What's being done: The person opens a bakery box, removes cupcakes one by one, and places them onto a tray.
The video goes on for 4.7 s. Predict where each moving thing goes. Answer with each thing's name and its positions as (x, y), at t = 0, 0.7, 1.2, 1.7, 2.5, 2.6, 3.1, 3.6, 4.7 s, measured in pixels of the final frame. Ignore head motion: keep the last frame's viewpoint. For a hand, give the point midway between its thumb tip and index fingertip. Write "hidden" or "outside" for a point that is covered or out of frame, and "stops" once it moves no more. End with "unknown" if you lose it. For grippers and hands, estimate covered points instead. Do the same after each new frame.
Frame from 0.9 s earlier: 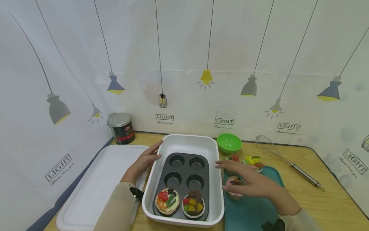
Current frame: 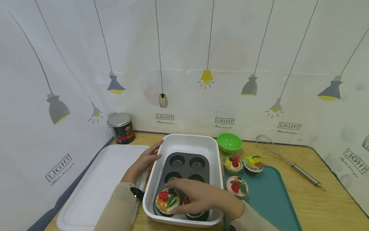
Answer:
cream cupcake with orange drizzle, strawberry and green leaves: (167, 201) (168, 202) (168, 202) (168, 203) (168, 203) (168, 203) (168, 202) (168, 200) (182, 187)
right hand: (170, 193) (167, 198) (168, 198) (168, 199) (168, 199) (168, 199) (168, 199) (168, 196) (181, 185)

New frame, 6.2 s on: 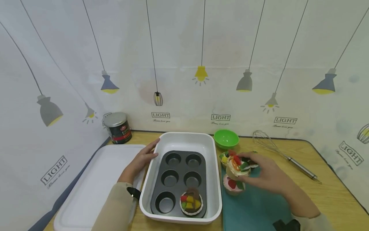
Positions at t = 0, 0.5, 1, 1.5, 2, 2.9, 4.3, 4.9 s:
cream cupcake with orange drizzle, strawberry and green leaves: (239, 167) (257, 170) (256, 178) (255, 179) (255, 179) (254, 181) stops
right hand: (236, 165) (251, 167) (251, 173) (251, 175) (250, 175) (251, 176) (227, 170) (212, 175)

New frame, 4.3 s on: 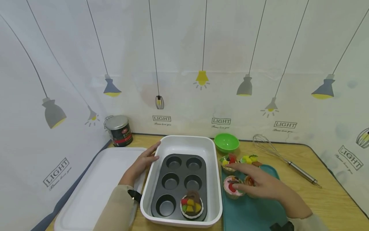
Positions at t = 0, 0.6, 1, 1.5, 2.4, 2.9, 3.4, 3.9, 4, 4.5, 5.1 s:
right hand: (228, 173) (212, 178) (194, 192) (188, 200) stops

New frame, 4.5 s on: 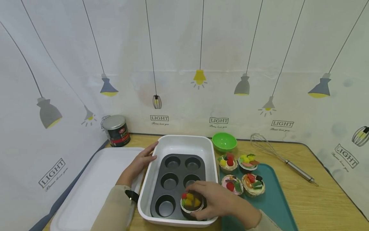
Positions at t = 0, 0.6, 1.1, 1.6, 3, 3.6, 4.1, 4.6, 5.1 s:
chocolate cupcake with yellow fruit pieces: (192, 201) (192, 200) (193, 200) (207, 191) (238, 196) (239, 208) (238, 213) (238, 215) (238, 218)
right hand: (188, 197) (189, 197) (189, 196) (203, 188) (233, 190) (234, 202) (233, 207) (234, 208) (236, 210)

